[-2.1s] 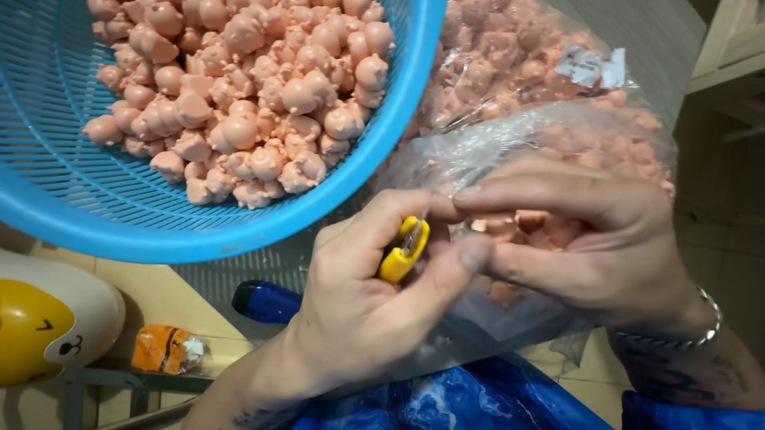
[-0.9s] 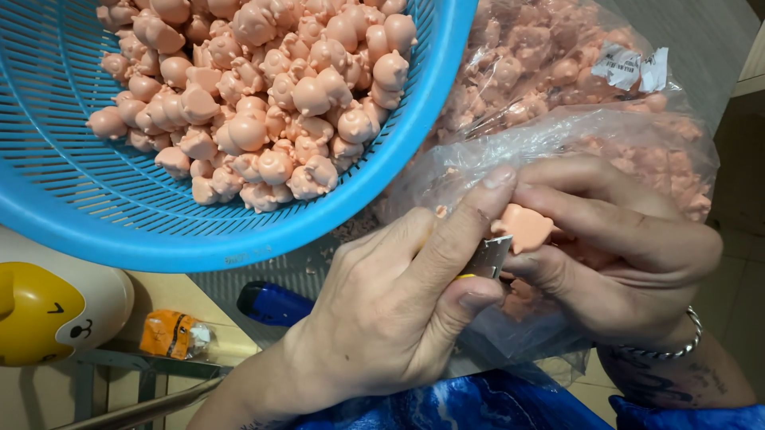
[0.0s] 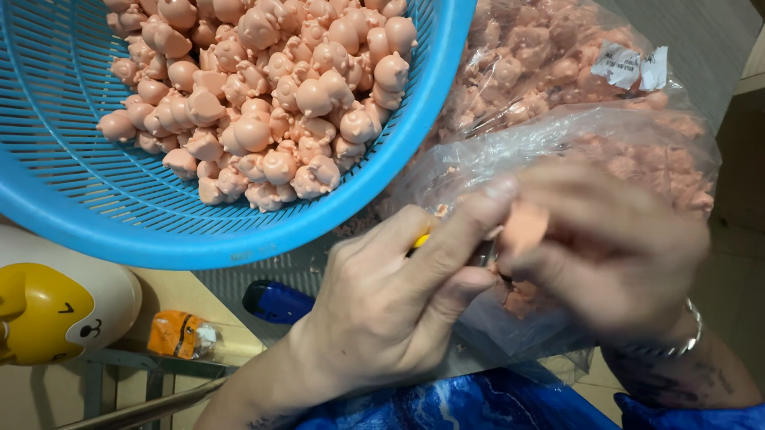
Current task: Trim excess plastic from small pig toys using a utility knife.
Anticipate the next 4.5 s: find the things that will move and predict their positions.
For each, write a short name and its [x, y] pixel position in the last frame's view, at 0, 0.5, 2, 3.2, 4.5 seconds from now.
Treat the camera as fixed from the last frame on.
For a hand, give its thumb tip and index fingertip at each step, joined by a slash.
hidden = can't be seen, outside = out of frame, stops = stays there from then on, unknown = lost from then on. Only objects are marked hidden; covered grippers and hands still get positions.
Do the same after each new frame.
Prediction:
yellow utility knife: [460, 251] [478, 257] [473, 253] [392, 270] [421, 247]
pink plastic pig toy: [522, 229] [525, 221] [509, 226] [455, 235] [508, 227]
left hand: [491, 274]/[495, 190] [497, 285]/[498, 180] [475, 284]/[486, 186] [478, 259]/[435, 216] [468, 273]/[456, 174]
right hand: [504, 260]/[512, 200] [558, 231]/[523, 172] [545, 225]/[512, 175] [513, 212]/[466, 187] [516, 235]/[492, 209]

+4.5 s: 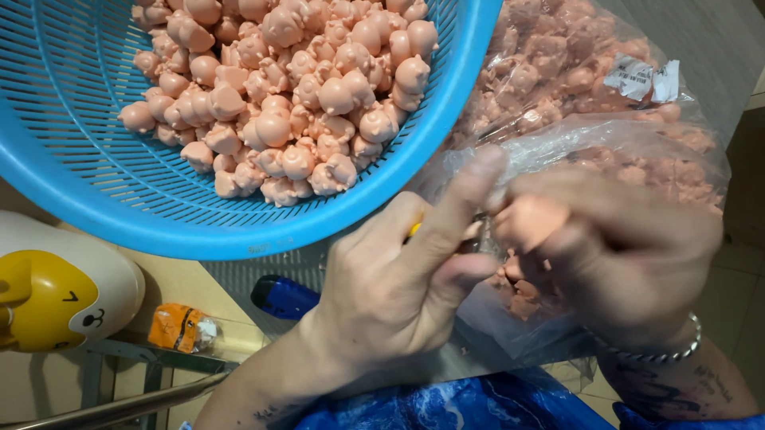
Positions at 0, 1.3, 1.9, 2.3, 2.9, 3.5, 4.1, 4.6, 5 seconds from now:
yellow utility knife: [448, 238] [476, 247] [482, 249] [478, 244] [476, 247] [475, 242] [473, 241] [444, 230] [427, 294]
pink plastic pig toy: [530, 223] [523, 220] [524, 224] [521, 223] [515, 218] [513, 216] [509, 214] [503, 205] [541, 177]
pink plastic pig toy: hidden hidden hidden hidden hidden hidden hidden [549, 220] [541, 189]
pink plastic pig toy: hidden hidden hidden hidden hidden hidden hidden [579, 243] [583, 224]
left hand: [494, 264]/[485, 168] [505, 277]/[499, 171] [504, 277]/[507, 177] [499, 271]/[507, 178] [492, 270]/[496, 173] [485, 265]/[496, 171] [485, 264]/[493, 171] [457, 254]/[460, 145] [453, 321]/[471, 207]
right hand: [538, 231]/[513, 206] [515, 268]/[532, 165] [521, 264]/[523, 172] [519, 261]/[528, 177] [515, 254]/[516, 169] [511, 252]/[515, 166] [512, 249]/[518, 168] [503, 249]/[513, 143] [549, 204]/[535, 126]

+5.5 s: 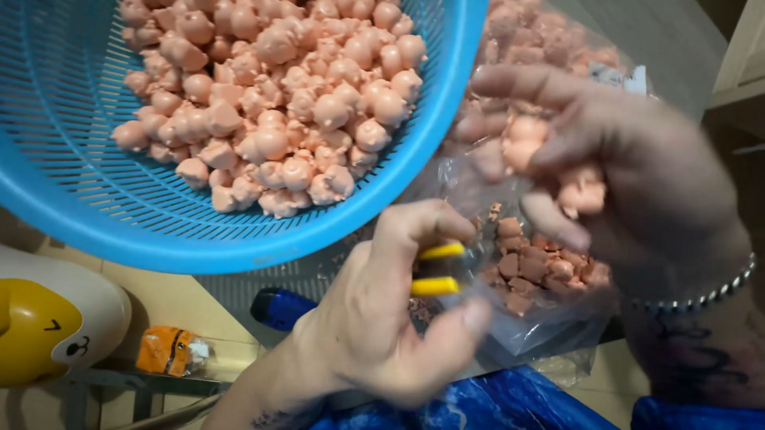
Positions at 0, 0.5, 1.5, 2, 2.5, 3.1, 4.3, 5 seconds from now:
yellow utility knife: [438, 269] [446, 256] [489, 243] [458, 230] [489, 241] [491, 243] [491, 245] [461, 241]
pink plastic pig toy: [524, 143] [516, 189] [535, 217] [534, 194] [535, 210] [528, 216] [530, 219] [512, 181]
pink plastic pig toy: [581, 191] [574, 218] [588, 241] [596, 226] [593, 238] hidden hidden hidden
left hand: [472, 306]/[457, 221] [472, 270]/[473, 212] [501, 268]/[505, 205] [477, 246]/[470, 170] [507, 266]/[498, 174] [505, 267]/[498, 174] [505, 268]/[510, 188] [472, 271]/[468, 165]
right hand: [553, 145]/[481, 82] [510, 231]/[501, 132] [525, 253]/[539, 198] [543, 220]/[564, 141] [548, 241]/[524, 166] [542, 249]/[519, 173] [536, 256]/[527, 175] [531, 208]/[513, 135]

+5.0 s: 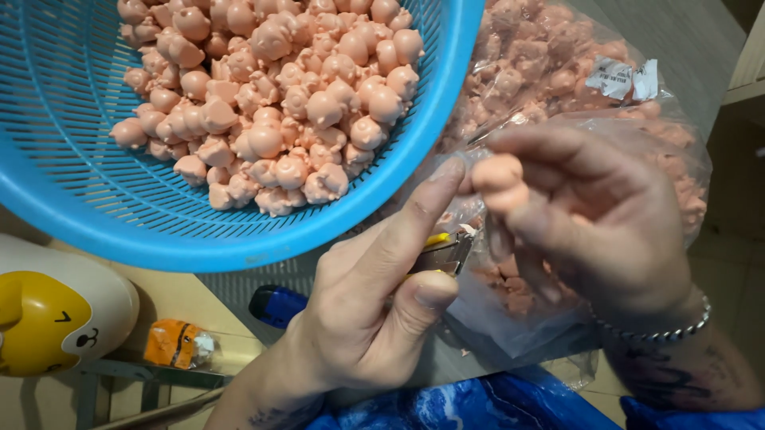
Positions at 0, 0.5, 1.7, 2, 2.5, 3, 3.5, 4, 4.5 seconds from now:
yellow utility knife: [442, 252] [433, 270] [473, 244] [483, 260] [489, 264] [476, 259] [481, 253] [481, 259] [484, 261]
pink plastic pig toy: [501, 186] [356, 144] stops
pink plastic pig toy: hidden [531, 172] [525, 202] [542, 222] [544, 241] [537, 210] [527, 218] [526, 229] [526, 231]
left hand: [452, 285]/[450, 173] [442, 303]/[454, 202] [484, 270]/[481, 187] [497, 288]/[495, 206] [506, 296]/[509, 222] [499, 281]/[489, 194] [501, 279]/[492, 184] [498, 286]/[501, 195] [494, 288]/[505, 200]
right hand: [521, 214]/[503, 138] [559, 101]/[515, 93] [528, 251]/[568, 207] [531, 265]/[555, 189] [531, 282]/[567, 216] [555, 240]/[544, 176] [565, 231]/[533, 179] [564, 236]/[529, 190] [563, 240]/[531, 193]

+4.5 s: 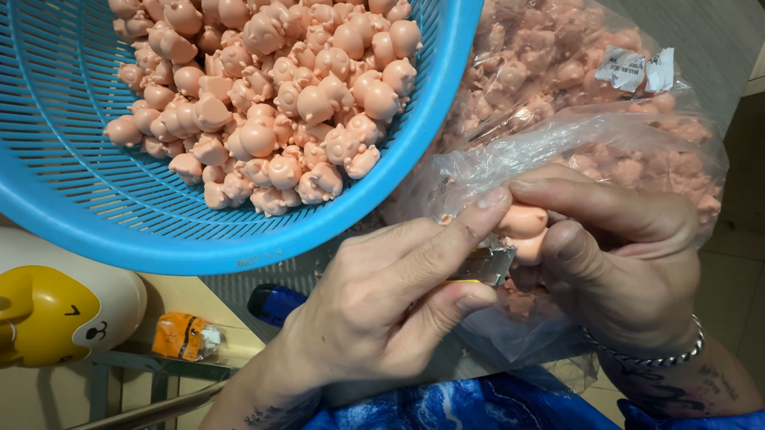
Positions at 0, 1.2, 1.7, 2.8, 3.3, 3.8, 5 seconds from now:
yellow utility knife: [476, 266] [460, 293] [392, 284] [438, 252] [439, 227] [428, 218] [424, 278]
pink plastic pig toy: [522, 233] [503, 209] hidden hidden hidden hidden hidden
handful of pink pig toys: hidden hidden hidden hidden [538, 240] [531, 260] [554, 246]
left hand: [486, 294]/[498, 203] [475, 320]/[493, 235] [462, 323]/[432, 200] [428, 256]/[449, 167] [440, 244]/[449, 155] [425, 244]/[421, 153] [487, 279]/[480, 236]
right hand: [561, 243]/[529, 193] [539, 206]/[507, 168] [524, 320]/[491, 275] [461, 259]/[465, 249] [547, 166]/[489, 204] [516, 222]/[476, 205] [509, 313]/[510, 211]

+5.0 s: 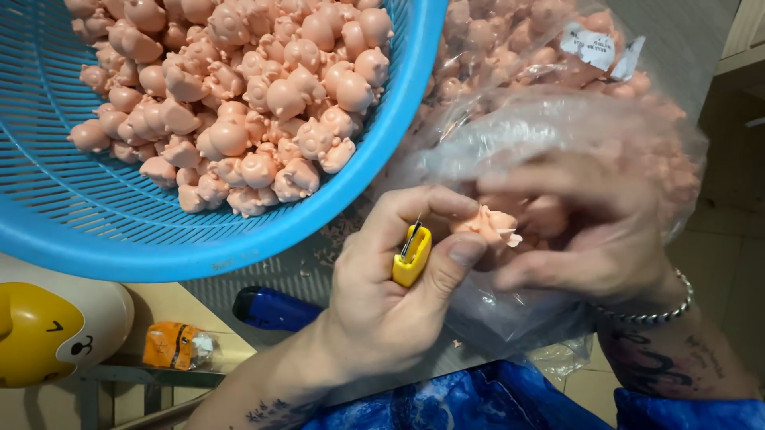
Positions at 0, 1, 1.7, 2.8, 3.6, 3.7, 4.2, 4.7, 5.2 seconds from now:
yellow utility knife: [411, 253] [464, 246] [456, 253] [439, 248] [460, 251] [459, 251] [461, 250] [457, 248] [454, 247]
pink plastic pig toy: [488, 229] [513, 226] [514, 211] [517, 200] [509, 214] [506, 214] [502, 217] [497, 216] [495, 216]
handful of pink pig toys: [540, 217] hidden hidden [521, 252] hidden hidden hidden [525, 257] [522, 257]
left hand: [475, 250]/[465, 207] [493, 261]/[474, 180] [499, 277]/[462, 180] [479, 270]/[433, 168] [492, 270]/[474, 180] [493, 271]/[475, 176] [493, 267]/[472, 185] [490, 262]/[465, 184] [481, 263]/[463, 184]
right hand: [499, 287]/[495, 185] [508, 263]/[499, 201] [518, 240]/[525, 173] [546, 220]/[556, 145] [542, 218]/[512, 175] [543, 216]/[512, 173] [535, 218]/[509, 170] [525, 220]/[504, 174] [516, 226]/[503, 174]

